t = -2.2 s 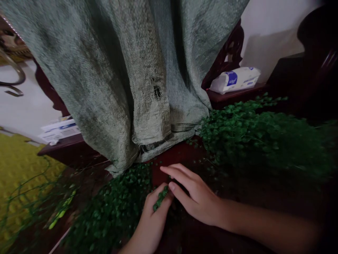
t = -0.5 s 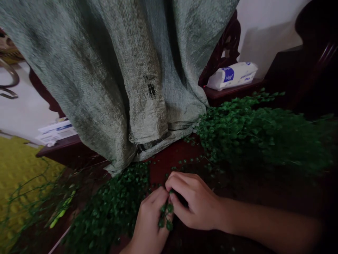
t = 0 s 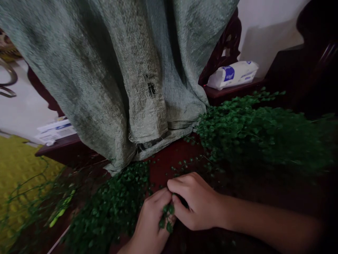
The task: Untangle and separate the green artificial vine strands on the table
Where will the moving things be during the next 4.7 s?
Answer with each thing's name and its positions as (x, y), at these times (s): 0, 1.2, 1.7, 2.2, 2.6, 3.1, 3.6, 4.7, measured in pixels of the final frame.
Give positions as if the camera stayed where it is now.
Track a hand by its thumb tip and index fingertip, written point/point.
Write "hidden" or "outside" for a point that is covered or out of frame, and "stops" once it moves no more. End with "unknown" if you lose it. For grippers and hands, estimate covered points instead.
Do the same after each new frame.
green artificial vine strand: (168, 210) (167, 208) (170, 209) (170, 212) (172, 217) (156, 205) (154, 204) (161, 213)
left hand: (177, 208)/(174, 216) (177, 205)/(176, 216) (173, 205)/(172, 218) (172, 209)/(171, 221) (171, 211)/(170, 223) (158, 197)/(160, 213) (160, 193)/(162, 206) (167, 201)/(169, 214)
right hand: (176, 201)/(181, 202) (177, 200)/(186, 205) (176, 196)/(186, 204) (177, 198)/(186, 206) (177, 201)/(187, 209) (181, 190)/(189, 202) (180, 179)/(175, 180) (175, 186)/(163, 184)

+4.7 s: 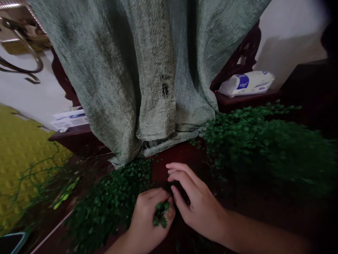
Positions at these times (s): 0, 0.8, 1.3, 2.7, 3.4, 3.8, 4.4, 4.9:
green artificial vine strand: (162, 212) (162, 215) (162, 214) (168, 196) (168, 198) (165, 192) (162, 189) (164, 187)
left hand: (169, 201)/(170, 214) (169, 207)/(174, 211) (170, 208)/(171, 215) (171, 193)/(165, 209) (167, 195)/(164, 208) (168, 188)/(167, 199) (167, 186)/(165, 200) (168, 187)/(170, 196)
right hand: (178, 186)/(167, 183) (173, 216)/(159, 211) (172, 215)/(162, 211) (177, 201)/(183, 209) (181, 205)/(187, 211) (174, 194)/(175, 201) (171, 190)/(175, 200) (172, 188)/(174, 191)

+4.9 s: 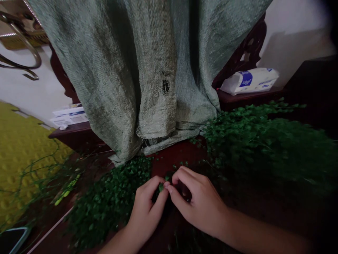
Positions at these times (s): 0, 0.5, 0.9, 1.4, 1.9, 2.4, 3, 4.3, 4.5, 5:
green artificial vine strand: (164, 186) (167, 190) (167, 192) (166, 192) (171, 194) (173, 203) (173, 206) (175, 205) (176, 205) (173, 207)
left hand: (168, 186)/(169, 194) (171, 192)/(172, 202) (169, 193)/(175, 198) (168, 191)/(174, 196) (171, 196)/(176, 200) (175, 207)/(178, 211) (177, 207)/(179, 210) (173, 204)/(171, 216) (173, 205)/(171, 218) (170, 206)/(168, 222)
right hand: (171, 186)/(174, 189) (176, 187)/(163, 185) (174, 188)/(166, 189) (175, 189)/(167, 193) (178, 187)/(174, 190) (181, 198)/(179, 202) (182, 202)/(185, 208) (181, 199)/(183, 208) (181, 199)/(182, 211) (179, 200)/(184, 214)

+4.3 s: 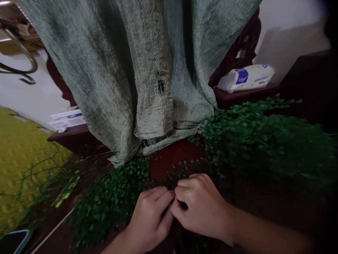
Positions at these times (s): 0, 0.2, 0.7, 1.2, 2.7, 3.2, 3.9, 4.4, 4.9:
green artificial vine strand: (173, 203) (174, 203) (171, 206) (171, 206) (158, 191) (162, 198) (165, 184) (168, 184) (169, 195)
left hand: (171, 203)/(170, 214) (172, 204)/(169, 216) (169, 205)/(166, 220) (166, 208)/(165, 224) (165, 192)/(162, 172) (167, 198)/(168, 174) (165, 191)/(168, 192) (165, 192)/(171, 186) (168, 198)/(174, 197)
right hand: (180, 197)/(182, 206) (179, 197)/(181, 208) (176, 198)/(182, 212) (175, 200)/(181, 213) (171, 189)/(157, 185) (170, 193)/(160, 196) (172, 188)/(169, 191) (175, 189)/(174, 190) (177, 196)/(176, 200)

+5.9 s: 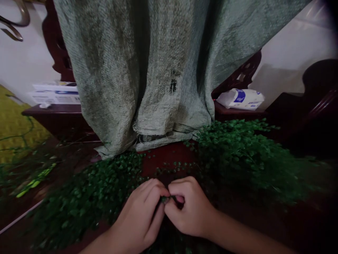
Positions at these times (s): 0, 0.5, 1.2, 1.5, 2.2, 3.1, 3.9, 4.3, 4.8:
green artificial vine strand: (165, 200) (168, 204) (167, 206) (165, 196) (167, 190) (161, 182) stops
left hand: (161, 202)/(169, 204) (162, 205)/(169, 209) (157, 202)/(161, 207) (156, 190)/(159, 192) (158, 190)/(163, 189) (157, 186)/(162, 176) (159, 187)/(167, 180) (160, 186)/(164, 186) (159, 186)/(161, 192)
right hand: (171, 203)/(181, 208) (173, 207)/(176, 212) (178, 203)/(181, 219) (179, 194)/(187, 215) (176, 184)/(170, 182) (169, 185)/(165, 175) (169, 179)/(159, 177) (167, 182)/(162, 182) (165, 185)/(158, 185)

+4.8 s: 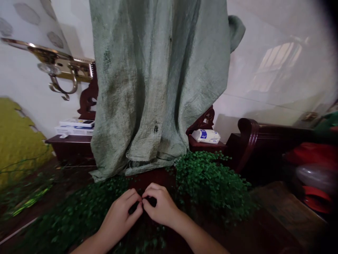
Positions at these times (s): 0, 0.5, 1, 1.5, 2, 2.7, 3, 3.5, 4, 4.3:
green artificial vine strand: (142, 200) (140, 205) (140, 199) (140, 193) (141, 192) (140, 191) (142, 194) stops
left hand: (140, 202)/(141, 208) (136, 205)/(136, 213) (138, 199)/(140, 205) (138, 194)/(141, 198) (137, 194)/(141, 191) (137, 193)/(142, 192) (139, 197)/(145, 194) (137, 198)/(145, 189) stops
right hand: (145, 201)/(140, 201) (146, 205)/(142, 207) (146, 199)/(138, 200) (147, 197)/(140, 194) (143, 200)/(141, 202) (143, 201)/(139, 197) (143, 202)/(140, 201) (144, 195)/(143, 197) stops

